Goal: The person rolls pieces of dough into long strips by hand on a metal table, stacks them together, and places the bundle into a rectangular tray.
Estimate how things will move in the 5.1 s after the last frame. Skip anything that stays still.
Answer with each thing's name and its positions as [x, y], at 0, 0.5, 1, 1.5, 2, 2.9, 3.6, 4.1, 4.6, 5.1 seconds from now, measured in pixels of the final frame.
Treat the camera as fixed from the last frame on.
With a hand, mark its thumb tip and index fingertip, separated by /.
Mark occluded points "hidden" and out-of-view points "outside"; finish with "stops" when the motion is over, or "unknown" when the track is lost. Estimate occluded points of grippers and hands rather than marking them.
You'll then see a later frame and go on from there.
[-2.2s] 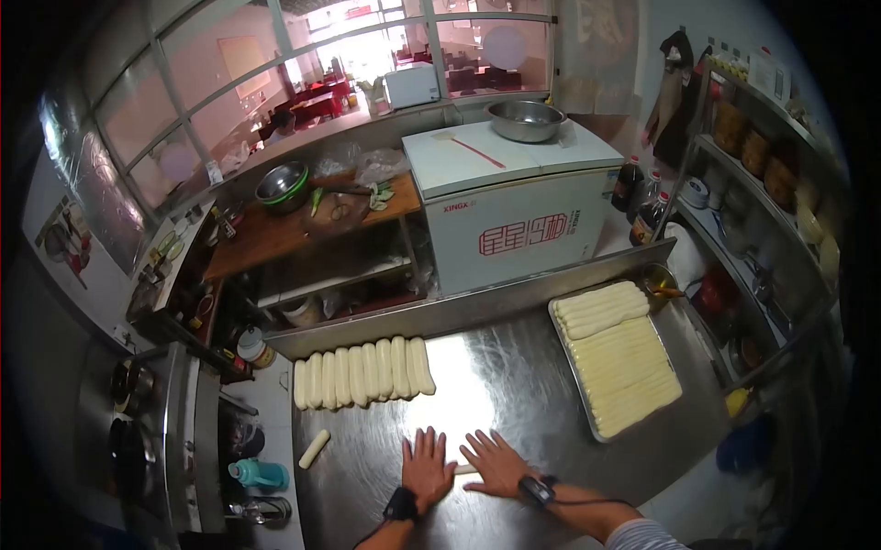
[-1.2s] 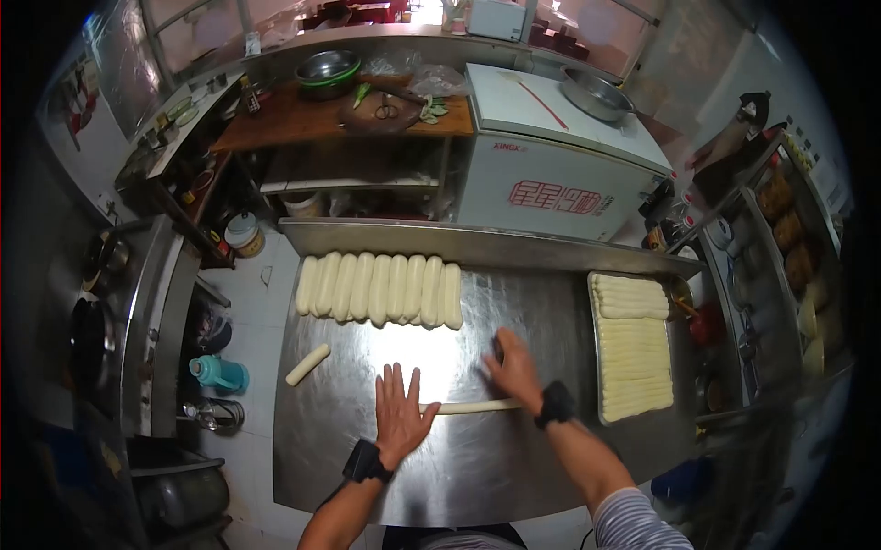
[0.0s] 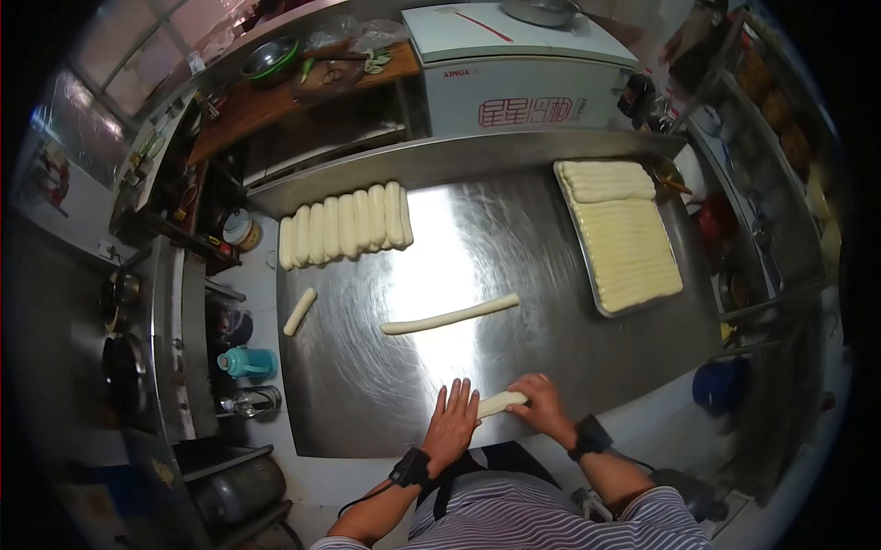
pale dough strip: [496, 404] [487, 391] [478, 378] [476, 387] [471, 377] [455, 328] stops
pale dough strip: [395, 213] [395, 213] [395, 213] [395, 213] [395, 213] [395, 213] [395, 213] [395, 213] [390, 213] [469, 378]
left hand: [478, 420]/[474, 391] [493, 367]/[455, 338] [467, 365]/[443, 335] [460, 396]/[442, 362] [437, 399]/[418, 377] [399, 340]/[379, 319] [396, 346]/[380, 325] [412, 352]/[400, 321] [379, 348]/[363, 323] [446, 401]/[440, 374]
right hand: [507, 408]/[509, 390] [472, 385]/[467, 345] [477, 394]/[482, 348] [495, 401]/[500, 358] [522, 382]/[518, 349] [512, 315]/[520, 293] [508, 318]/[514, 294] [407, 201]/[417, 193] [382, 207]/[389, 194] [483, 381]/[487, 363]

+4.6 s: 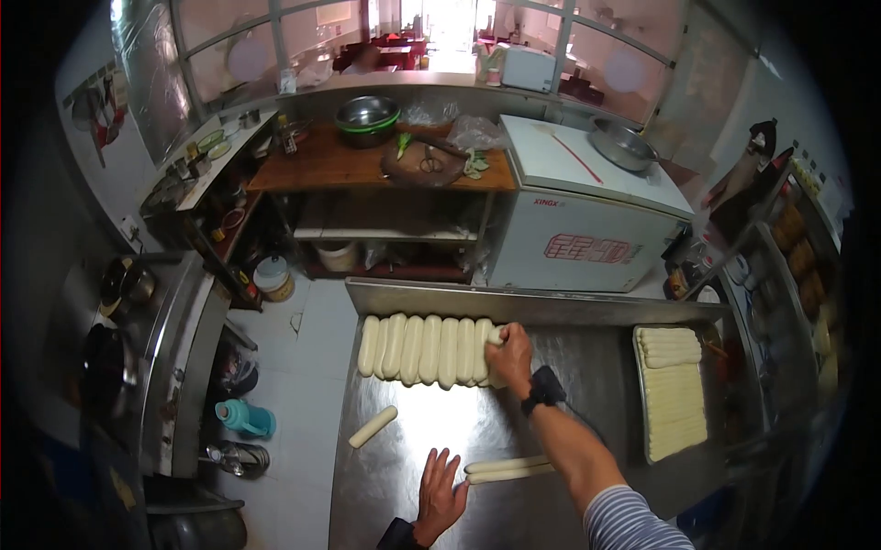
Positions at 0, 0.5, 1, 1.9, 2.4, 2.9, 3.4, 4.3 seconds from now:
pale dough strip: [496, 351] [544, 514] [539, 532] [535, 541] [536, 527] [530, 483] [523, 478] [518, 477]
pale dough strip: hidden [499, 354] [499, 354] [499, 354] [499, 354] [499, 354] [499, 354] [504, 397]
left hand: [466, 484]/[457, 459] [522, 534]/[524, 512] [553, 545]/[544, 520] outside/[530, 544] [519, 538]/[513, 513] [489, 505]/[487, 496] [480, 491]/[473, 477] [471, 486]/[449, 462]
right hand: [490, 344]/[503, 334] [566, 520]/[572, 506] outside/[544, 527] outside/[561, 534] [564, 537]/[577, 503] [586, 484]/[588, 474] [573, 434]/[584, 419] [493, 403]/[504, 372]

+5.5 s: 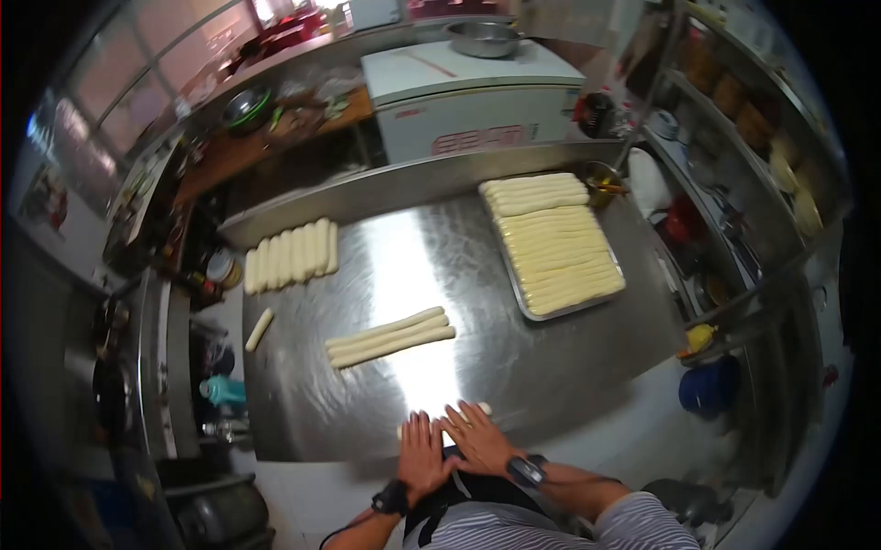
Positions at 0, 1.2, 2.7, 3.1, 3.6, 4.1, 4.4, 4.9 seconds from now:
pale dough strip: [443, 422] [418, 397] [396, 361] stops
pale dough strip: [329, 247] [329, 247] [325, 244] [296, 288] [443, 426] [431, 419] [425, 416] [422, 405]
left hand: [460, 456]/[434, 419] [376, 399]/[349, 375] [319, 404]/[317, 400] [312, 354]/[287, 335] [418, 442]/[418, 413] [442, 418]/[417, 387] [428, 421]/[403, 392] [394, 412]/[370, 384]
right hand: [452, 461]/[444, 419] [452, 397]/[446, 359] [318, 231]/[330, 221] [298, 292]/[294, 269] [452, 431]/[455, 411] [425, 435]/[416, 395] [428, 433]/[431, 390] [440, 418]/[449, 374]

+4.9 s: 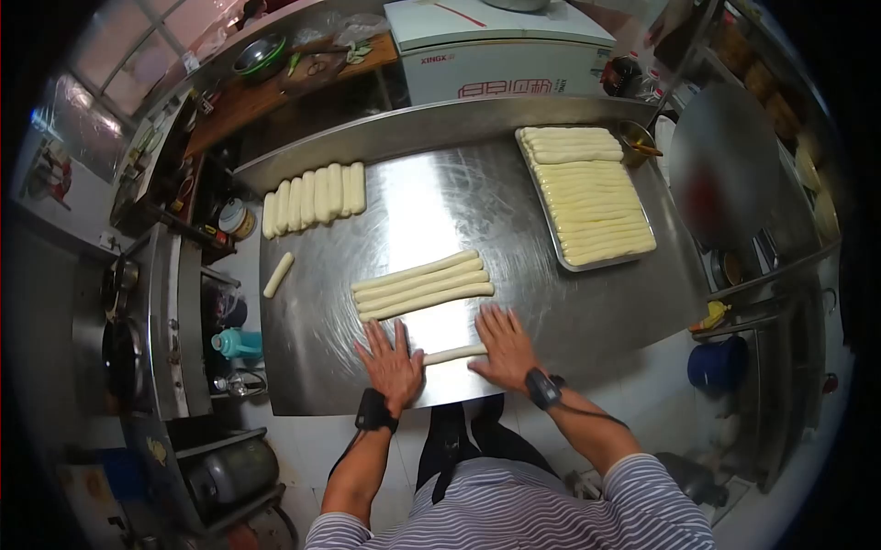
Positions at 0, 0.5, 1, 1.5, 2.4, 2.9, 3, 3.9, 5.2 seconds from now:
pale dough strip: [416, 271] [416, 271] [416, 271] [416, 271] [417, 278] [459, 257] [514, 235] [578, 162] [578, 162]
pale dough strip: [418, 282] [418, 282] [418, 282] [418, 282] [419, 288] [461, 266] [518, 245] [583, 170] [583, 170]
pale dough strip: [423, 291] [423, 291] [423, 291] [423, 291] [421, 299] [464, 276] [522, 256] [588, 178] [588, 178]
pale dough strip: [427, 302] [427, 302] [427, 302] [427, 302] [423, 309] [466, 287] [524, 266] [591, 185] [591, 185]
pale dough strip: [453, 353] [436, 350] [428, 309] [426, 314] [424, 317] [470, 297] [528, 275] [595, 192] [595, 192]
left hand: [423, 361]/[398, 331] [397, 365]/[375, 339] [379, 334]/[369, 321] [374, 319]/[356, 305] [362, 293]/[359, 291] [400, 269]/[396, 271] [453, 242]/[448, 244] [588, 200]/[559, 160] [613, 190]/[591, 157]
right hand: [471, 368]/[483, 321] [494, 355]/[489, 321] [480, 310]/[483, 287] [482, 282]/[492, 273] [465, 260]/[480, 257] [511, 241]/[526, 236] [566, 221]/[580, 218] [611, 197]/[616, 161] [661, 203]/[663, 188]

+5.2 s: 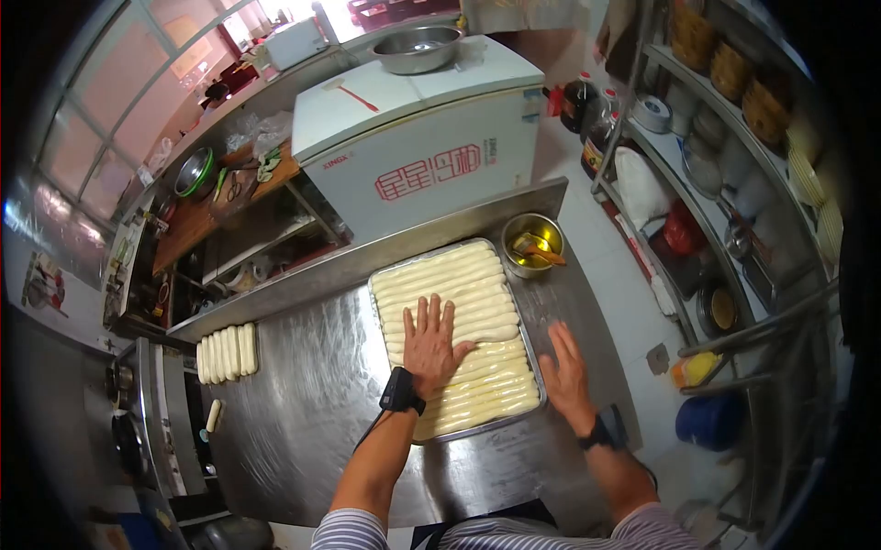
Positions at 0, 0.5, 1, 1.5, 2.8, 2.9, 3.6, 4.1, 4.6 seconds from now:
pale dough strip: [249, 348] [249, 348] [252, 346] [224, 377] [303, 449] [296, 429] [302, 459] [289, 431] [287, 425]
left hand: [475, 344]/[448, 303] [346, 436]/[333, 417] [230, 472]/[223, 460] [227, 447]/[213, 431] [301, 459]/[284, 431] [288, 428]/[270, 402] [284, 477]/[274, 451] [288, 436]/[277, 408] [270, 426]/[257, 403]
right hand: [540, 356]/[552, 327] [393, 423]/[397, 405] [230, 340]/[240, 328] [213, 379]/[212, 369] [296, 472]/[295, 437] [284, 449]/[286, 412] [308, 487]/[308, 453] [282, 454]/[281, 418] [287, 436]/[287, 403]

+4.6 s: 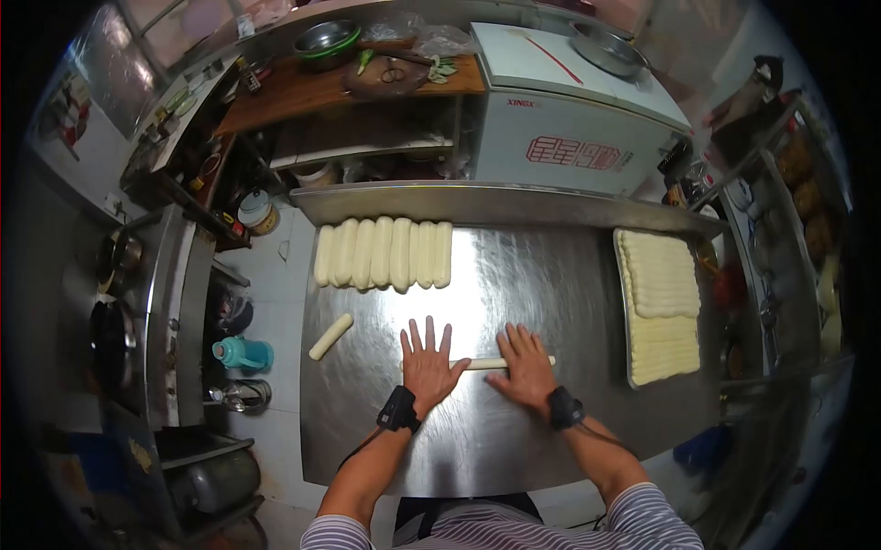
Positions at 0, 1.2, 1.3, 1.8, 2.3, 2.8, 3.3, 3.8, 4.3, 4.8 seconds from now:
pale dough strip: [442, 254] [504, 445] [512, 458] [507, 446] [501, 434] [496, 446] [491, 424] [483, 373] [466, 373] [443, 374]
left hand: [466, 363]/[447, 330] [476, 457]/[484, 433] [488, 465]/[496, 442] [510, 422]/[488, 388] [484, 434]/[473, 403] [469, 454]/[460, 423] [442, 431]/[430, 405] [419, 380]/[415, 367] [415, 381]/[408, 361] [382, 425]/[375, 406]
right hand: [488, 378]/[500, 336] [508, 447]/[514, 432] [516, 460]/[524, 444] [490, 441]/[494, 401] [502, 456]/[514, 412] [514, 466]/[527, 425] [541, 431]/[545, 403] [534, 375]/[543, 357] [493, 296]/[501, 284] [412, 235]/[424, 236]

